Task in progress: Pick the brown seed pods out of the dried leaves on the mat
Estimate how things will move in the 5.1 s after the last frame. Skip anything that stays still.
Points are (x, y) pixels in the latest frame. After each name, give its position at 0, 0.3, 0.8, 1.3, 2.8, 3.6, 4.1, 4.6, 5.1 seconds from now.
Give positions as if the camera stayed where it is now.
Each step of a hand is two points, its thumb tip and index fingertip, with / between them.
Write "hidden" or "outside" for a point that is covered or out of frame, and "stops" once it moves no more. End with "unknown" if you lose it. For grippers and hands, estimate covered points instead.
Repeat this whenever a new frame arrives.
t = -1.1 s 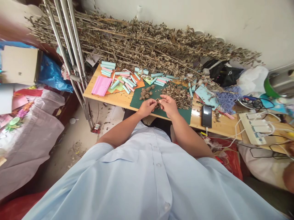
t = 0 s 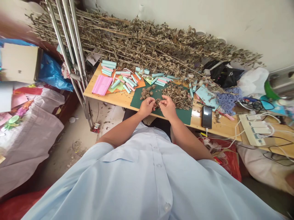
right hand: (159, 103)/(161, 97) (158, 103)/(161, 96) (158, 103)/(161, 96) (161, 102)/(163, 95) (160, 113)/(160, 109) (170, 115)/(168, 113) (175, 115)/(172, 113) (174, 115)/(171, 113) (178, 113)/(177, 112)

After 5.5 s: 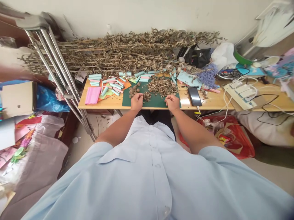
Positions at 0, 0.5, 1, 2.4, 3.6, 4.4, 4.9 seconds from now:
thin dried leafy twig: hidden hidden hidden hidden (165, 70) (148, 96) (148, 97)
left hand: (142, 97)/(143, 96) (143, 98)/(144, 96) (143, 98)/(144, 97) (143, 99)/(144, 98) (143, 99)/(145, 98) (148, 100)/(149, 99) (148, 100)/(148, 100)
right hand: (167, 101)/(166, 100) (167, 100)/(166, 100) (167, 100)/(167, 101) (166, 100)/(166, 101) (168, 72)/(167, 71) (149, 97)/(150, 98) (149, 99)/(149, 99)

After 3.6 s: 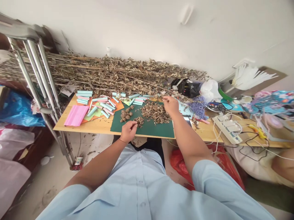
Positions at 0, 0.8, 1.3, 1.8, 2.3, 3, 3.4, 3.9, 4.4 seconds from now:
thin dried leafy twig: (161, 97) (141, 123) (141, 124) (140, 125) (141, 123) (141, 123) stops
left hand: (136, 125)/(137, 124) (141, 128)/(143, 126) (141, 128)/(141, 127) (140, 128)/(142, 126) (140, 128)/(141, 128) stops
right hand: (164, 100)/(162, 99) (142, 125)/(143, 124) (143, 127)/(143, 126) (140, 128)/(142, 128) (143, 124)/(145, 120) (143, 124)/(142, 123) (142, 125)/(141, 126) stops

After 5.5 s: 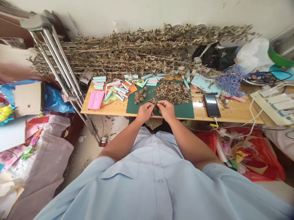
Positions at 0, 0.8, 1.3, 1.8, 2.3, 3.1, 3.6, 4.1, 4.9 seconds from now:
left hand: (154, 106)/(155, 109) (154, 107)/(155, 110) (154, 107)/(155, 110) (154, 108)/(155, 111) (153, 108)/(155, 111) (150, 102)/(151, 104) (152, 105)/(151, 102) (154, 104)/(154, 103) (155, 108)/(156, 110)

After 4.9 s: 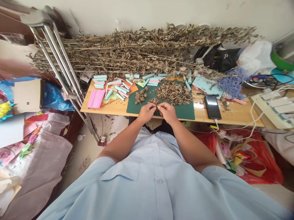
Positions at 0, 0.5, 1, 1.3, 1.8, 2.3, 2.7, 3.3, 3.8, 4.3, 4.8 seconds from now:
left hand: (156, 108)/(156, 110) (155, 109)/(157, 109) (156, 109)/(157, 109) (155, 109)/(156, 109) (155, 106)/(154, 107) (154, 106)/(152, 105) (156, 107)/(157, 110) (155, 107)/(155, 111) (155, 106)/(155, 111) (159, 115)/(159, 117) (159, 116)/(158, 118)
right hand: (158, 107)/(158, 108) (158, 106)/(158, 102) (158, 107)/(157, 103) (159, 106)/(159, 101) (159, 103)/(160, 98) (159, 104)/(160, 100) (156, 103)/(158, 100) (157, 103)/(158, 99) (159, 103)/(160, 99) (162, 113)/(162, 110) (160, 122)/(157, 122)

